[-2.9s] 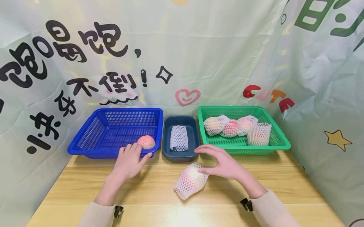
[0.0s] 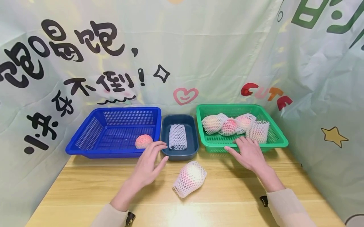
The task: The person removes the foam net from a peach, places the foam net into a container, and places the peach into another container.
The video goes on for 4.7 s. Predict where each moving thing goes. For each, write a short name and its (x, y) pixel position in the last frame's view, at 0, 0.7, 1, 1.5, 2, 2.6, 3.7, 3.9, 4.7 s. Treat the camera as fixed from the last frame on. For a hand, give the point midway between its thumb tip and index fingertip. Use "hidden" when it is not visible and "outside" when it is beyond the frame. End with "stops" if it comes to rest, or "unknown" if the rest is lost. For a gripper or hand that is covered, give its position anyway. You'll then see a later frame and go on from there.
pale yellow peach: (193, 175) (194, 175) (194, 176) (195, 179) (195, 179) (191, 159) (184, 147) (188, 143) (207, 127)
white foam net: (190, 179) (191, 180) (191, 181) (192, 184) (192, 184) (191, 164) (185, 150) (187, 147) (200, 129)
left hand: (169, 153) (198, 172) (202, 176) (204, 182) (203, 182) (199, 161) (193, 148) (194, 145) (186, 139)
right hand: (233, 146) (234, 146) (234, 146) (233, 146) (233, 145) (222, 135) (187, 141) (192, 138) (212, 126)

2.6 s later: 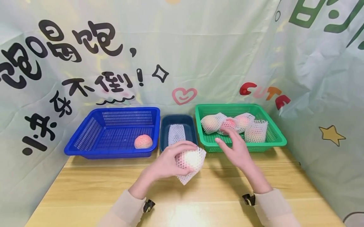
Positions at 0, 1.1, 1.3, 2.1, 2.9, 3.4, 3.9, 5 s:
pale yellow peach: (190, 159) (183, 147) (187, 143) (206, 127) (195, 132) (189, 135) (186, 135) (182, 135)
white foam net: (190, 164) (184, 150) (186, 147) (199, 129) (189, 135) (185, 138) (184, 138) (185, 135)
left hand: (198, 161) (191, 147) (193, 144) (185, 138) (185, 140) (187, 141) (187, 139) (182, 139)
right hand: (221, 134) (186, 140) (191, 138) (211, 126) (200, 132) (193, 135) (193, 134) (196, 132)

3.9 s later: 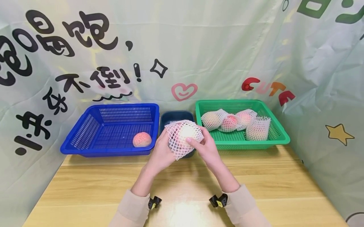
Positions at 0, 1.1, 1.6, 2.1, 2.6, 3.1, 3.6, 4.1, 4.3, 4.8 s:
pale yellow peach: (186, 134) (181, 134) (180, 134) (178, 134) (173, 133) (167, 130) (147, 123) (123, 127) (120, 130) (123, 133)
white foam net: (184, 137) (185, 134) (187, 134) (189, 135) (191, 133) (192, 133) (189, 133) (180, 133) (179, 135) (175, 134)
left hand: (187, 139) (181, 139) (179, 138) (178, 136) (176, 134) (170, 130) (150, 125) (126, 126) (124, 129) (128, 133)
right hand: (193, 133) (196, 131) (197, 133) (199, 133) (202, 132) (204, 132) (200, 129) (189, 125) (185, 127) (181, 126)

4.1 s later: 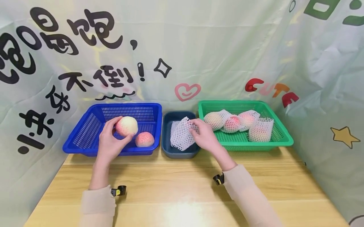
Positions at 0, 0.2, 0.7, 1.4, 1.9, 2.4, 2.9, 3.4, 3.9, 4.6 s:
pale yellow peach: (127, 127) (124, 129) (127, 133) (126, 141) stops
white foam net: (184, 134) (182, 136) (178, 134) (176, 135) (175, 135) (176, 134) (179, 133) stops
left hand: (130, 126) (127, 129) (131, 133) (128, 141) (128, 142) (131, 140) (130, 131) (117, 120) (129, 134) (145, 150)
right hand: (192, 126) (189, 127) (184, 126) (182, 133) (180, 135) (181, 129) (186, 122) (212, 114) (252, 118) (267, 124)

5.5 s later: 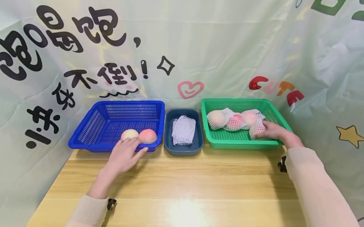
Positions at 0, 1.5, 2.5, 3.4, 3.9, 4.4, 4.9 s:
peach wrapped in white foam net: (258, 129) (262, 116) (212, 135) (186, 170) stops
right hand: (260, 130) (263, 117) (214, 136) (187, 174) (184, 177) (185, 173) (194, 156)

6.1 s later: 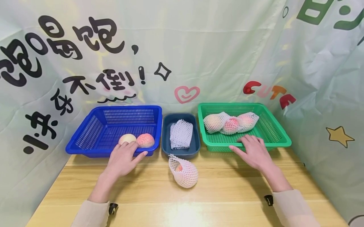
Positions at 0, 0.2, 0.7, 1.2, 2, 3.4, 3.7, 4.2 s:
peach wrapped in white foam net: (184, 173) (184, 173) (184, 173) (184, 173) (186, 175) (187, 176) (187, 176) (189, 165)
left hand: (145, 152) (145, 151) (146, 148) (166, 148) (195, 171) (193, 177) (192, 176) (193, 166)
right hand: (238, 145) (239, 145) (239, 145) (238, 145) (239, 146) (238, 146) (238, 144) (238, 133)

